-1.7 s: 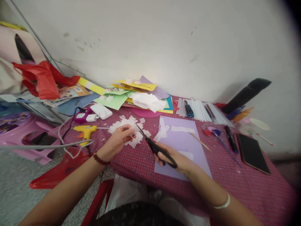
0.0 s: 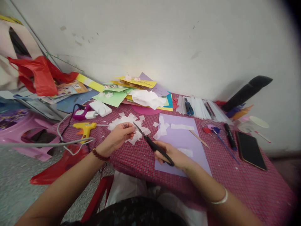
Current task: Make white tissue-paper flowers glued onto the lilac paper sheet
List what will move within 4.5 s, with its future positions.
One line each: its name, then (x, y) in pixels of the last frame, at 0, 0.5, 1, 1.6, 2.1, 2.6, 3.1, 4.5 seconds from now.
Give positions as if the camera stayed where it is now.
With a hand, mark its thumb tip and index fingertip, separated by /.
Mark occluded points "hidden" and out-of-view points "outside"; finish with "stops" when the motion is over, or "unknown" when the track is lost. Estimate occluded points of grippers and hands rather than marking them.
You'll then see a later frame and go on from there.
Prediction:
black-handled scissors: (153, 145) (156, 142) (208, 130) (209, 131) (169, 147) (146, 142) (145, 140) (148, 141)
long white tissue strip: (184, 152) (184, 152) (184, 152) (196, 154) (137, 126) (121, 128) (121, 127) (120, 132)
left hand: (138, 129)/(133, 130) (138, 131)/(138, 116) (157, 141)/(158, 139) (183, 152)/(180, 150) (138, 122)/(134, 124) (132, 127)/(127, 129) (131, 126)/(127, 129) (130, 128)/(127, 132)
right hand: (153, 152)/(149, 148) (163, 147)/(151, 149) (220, 136)/(193, 130) (221, 143)/(197, 131) (169, 155)/(161, 142) (146, 148)/(142, 141) stops

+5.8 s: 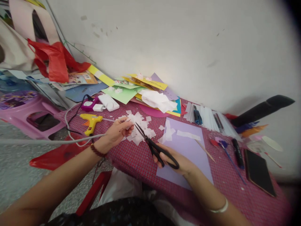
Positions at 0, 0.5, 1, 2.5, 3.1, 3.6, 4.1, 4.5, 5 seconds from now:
black-handled scissors: (153, 146) (154, 148) (155, 146) (154, 147) (157, 145) (184, 143) (201, 145) (217, 141) (213, 142)
long white tissue strip: (132, 127) (137, 128) (138, 129) (134, 126) (133, 127) hidden hidden hidden hidden
left hand: (135, 124)/(130, 125) (141, 130)/(137, 133) (141, 131)/(138, 132) (137, 126)/(133, 129) (135, 124)/(133, 128) (122, 104)/(121, 106) (132, 101)/(133, 97) (174, 133)/(170, 135) (171, 126)/(164, 127)
right hand: (160, 155)/(153, 155) (152, 155)/(148, 147) (157, 153)/(152, 150) (152, 155)/(148, 148) (156, 151)/(152, 146) (190, 151)/(180, 145) (206, 154)/(194, 150) (221, 147)/(207, 142) (216, 147)/(205, 145)

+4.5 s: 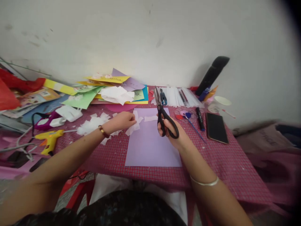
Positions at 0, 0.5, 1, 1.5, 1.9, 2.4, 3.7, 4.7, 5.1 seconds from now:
black-handled scissors: (163, 116) (159, 118) (157, 119) (142, 138) (114, 138) (101, 138) (107, 138) (110, 139) (107, 139)
white tissue strip: (136, 119) (136, 117) (135, 112) (108, 113) (88, 121) (76, 124) (89, 126) (86, 129) (88, 130)
left hand: (136, 122)/(132, 125) (138, 116)/(132, 119) (135, 112)/(132, 113) (109, 114)/(106, 116) (87, 123)/(84, 127) (81, 126)/(79, 129) (91, 126)/(89, 130) (88, 127)/(86, 128) (91, 129)/(89, 129)
right hand: (163, 120)/(158, 119) (159, 122)/(156, 123) (157, 124)/(154, 124) (139, 146)/(137, 133) (109, 148)/(111, 138) (94, 145)/(103, 140) (101, 144)/(109, 142) (104, 146)/(112, 142) (101, 144)/(110, 143)

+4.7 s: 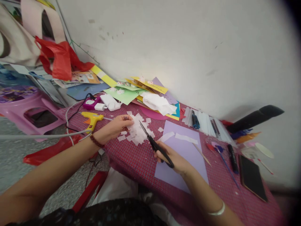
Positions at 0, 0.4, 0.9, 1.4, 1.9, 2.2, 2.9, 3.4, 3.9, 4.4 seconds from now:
black-handled scissors: (155, 145) (153, 144) (155, 144) (152, 145) (152, 145) (153, 145) (214, 146) (235, 147) (235, 146) (189, 155)
white tissue strip: (186, 138) (186, 138) (186, 138) (186, 138) (186, 138) (186, 138) (186, 138) (192, 139) (193, 130) (147, 117)
left hand: (135, 124)/(132, 124) (137, 126)/(133, 126) (134, 127)/(131, 126) (135, 128)/(132, 126) (136, 129)/(133, 127) (137, 129)/(134, 127) (146, 124)/(146, 120) (188, 135)/(188, 134) (190, 134)/(189, 133) (150, 117)/(146, 120)
right hand: (155, 151)/(151, 147) (152, 148)/(149, 147) (154, 151)/(150, 146) (153, 152)/(150, 151) (152, 151)/(150, 149) (154, 152)/(150, 151) (224, 153)/(202, 147) (242, 154)/(221, 147) (241, 155)/(220, 146) (191, 164)/(180, 152)

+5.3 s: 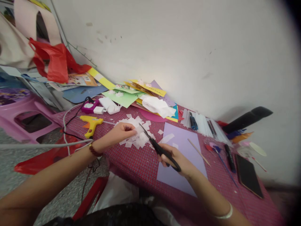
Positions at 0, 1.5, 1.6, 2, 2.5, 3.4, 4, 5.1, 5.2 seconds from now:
black-handled scissors: (158, 148) (160, 149) (160, 148) (163, 151) (161, 151) (164, 152) (160, 149) (204, 152) (209, 148)
white tissue strip: (138, 130) (133, 135) (134, 134) (136, 128) (141, 130) (141, 129) (143, 130) (156, 126) hidden
right hand: (160, 156)/(154, 152) (156, 157)/(152, 147) (157, 156)/(153, 146) (161, 160)/(154, 148) (158, 158)/(153, 148) (163, 161)/(155, 148) (159, 156)/(154, 151) (216, 159)/(191, 152) (220, 155)/(197, 150)

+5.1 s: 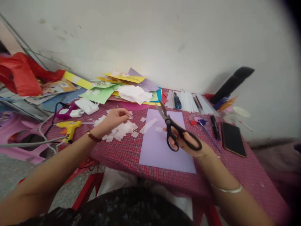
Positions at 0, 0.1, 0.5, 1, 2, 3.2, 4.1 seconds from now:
black-handled scissors: (174, 128) (179, 123) (183, 122) (175, 127) (177, 124) (177, 126) (164, 121)
white tissue strip: (149, 126) (149, 126) (155, 121) (149, 124) (155, 124) (149, 126) (150, 124)
left hand: (129, 118)/(129, 118) (126, 119)/(128, 117) (159, 131)/(164, 129) (148, 126)/(150, 126) (156, 129)/(159, 130) (146, 123)/(144, 120) (146, 127)/(147, 123)
right hand: (182, 132)/(165, 131) (188, 127)/(171, 128) (189, 125)/(175, 125) (177, 127)/(171, 131) (178, 125)/(173, 127) (179, 126)/(173, 128) (165, 127)/(162, 122)

